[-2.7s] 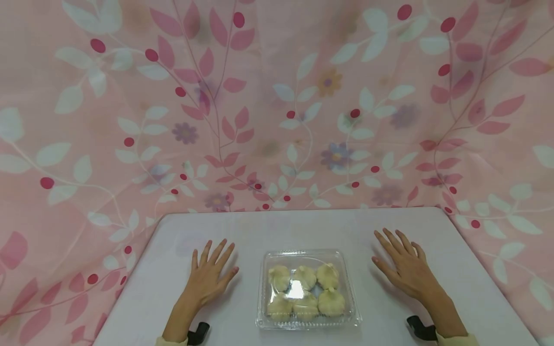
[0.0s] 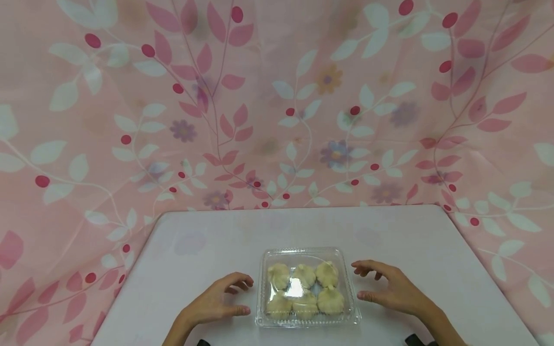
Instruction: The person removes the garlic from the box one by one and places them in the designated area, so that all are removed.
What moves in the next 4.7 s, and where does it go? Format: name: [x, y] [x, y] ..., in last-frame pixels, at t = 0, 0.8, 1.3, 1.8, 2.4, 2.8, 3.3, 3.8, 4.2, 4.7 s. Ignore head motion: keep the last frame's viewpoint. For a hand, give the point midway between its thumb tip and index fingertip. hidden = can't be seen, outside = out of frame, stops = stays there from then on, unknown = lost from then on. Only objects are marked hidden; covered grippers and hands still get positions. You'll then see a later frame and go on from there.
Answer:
left hand: [249, 296] [250, 309] [252, 312] [253, 315] stops
right hand: [354, 281] [355, 296] [355, 302] stops

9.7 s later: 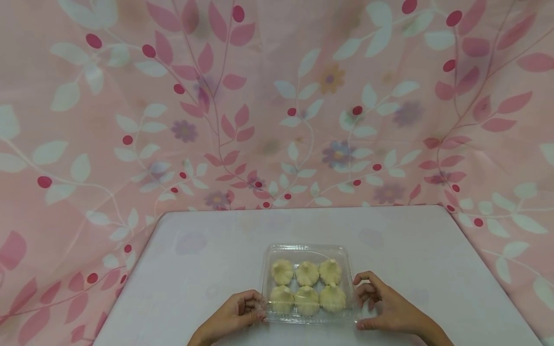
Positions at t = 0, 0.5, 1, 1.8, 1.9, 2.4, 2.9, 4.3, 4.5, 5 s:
clear plastic clamshell box: [308, 284] [308, 283] [307, 284] [307, 282] [307, 282] [307, 281] [308, 279] [306, 272] stops
left hand: [263, 313] [259, 310] [259, 300] [257, 294] [257, 291] [255, 275] [254, 256] [259, 230] stops

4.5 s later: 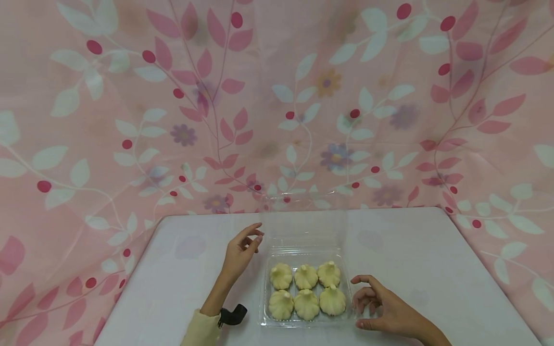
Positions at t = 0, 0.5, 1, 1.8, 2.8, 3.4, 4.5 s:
left hand: [259, 232] [260, 234] [261, 238] [263, 245] [258, 258] [257, 269] [257, 300]

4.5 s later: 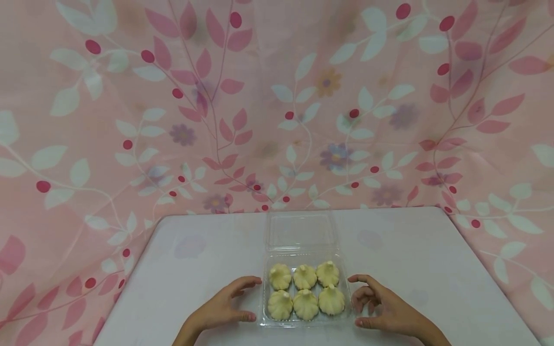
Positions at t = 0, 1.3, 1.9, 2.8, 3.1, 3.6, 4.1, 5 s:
right hand: [352, 300] [353, 299] [354, 296] [348, 285] [344, 285] [337, 285] [331, 288] [329, 292]

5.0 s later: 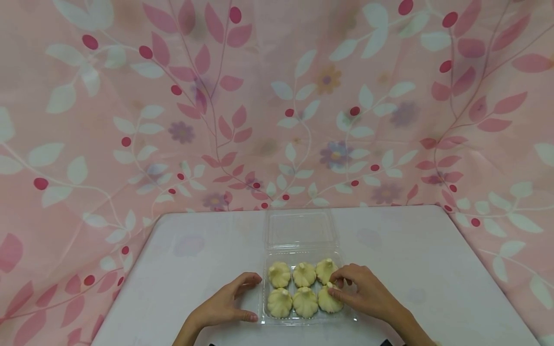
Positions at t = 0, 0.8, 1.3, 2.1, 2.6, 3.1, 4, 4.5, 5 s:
garlic bulb: [330, 299] [330, 300] [332, 297] [338, 278] [348, 264] [355, 255] [361, 258] stops
right hand: [328, 291] [330, 292] [333, 288] [345, 271] [357, 258] [364, 250] stops

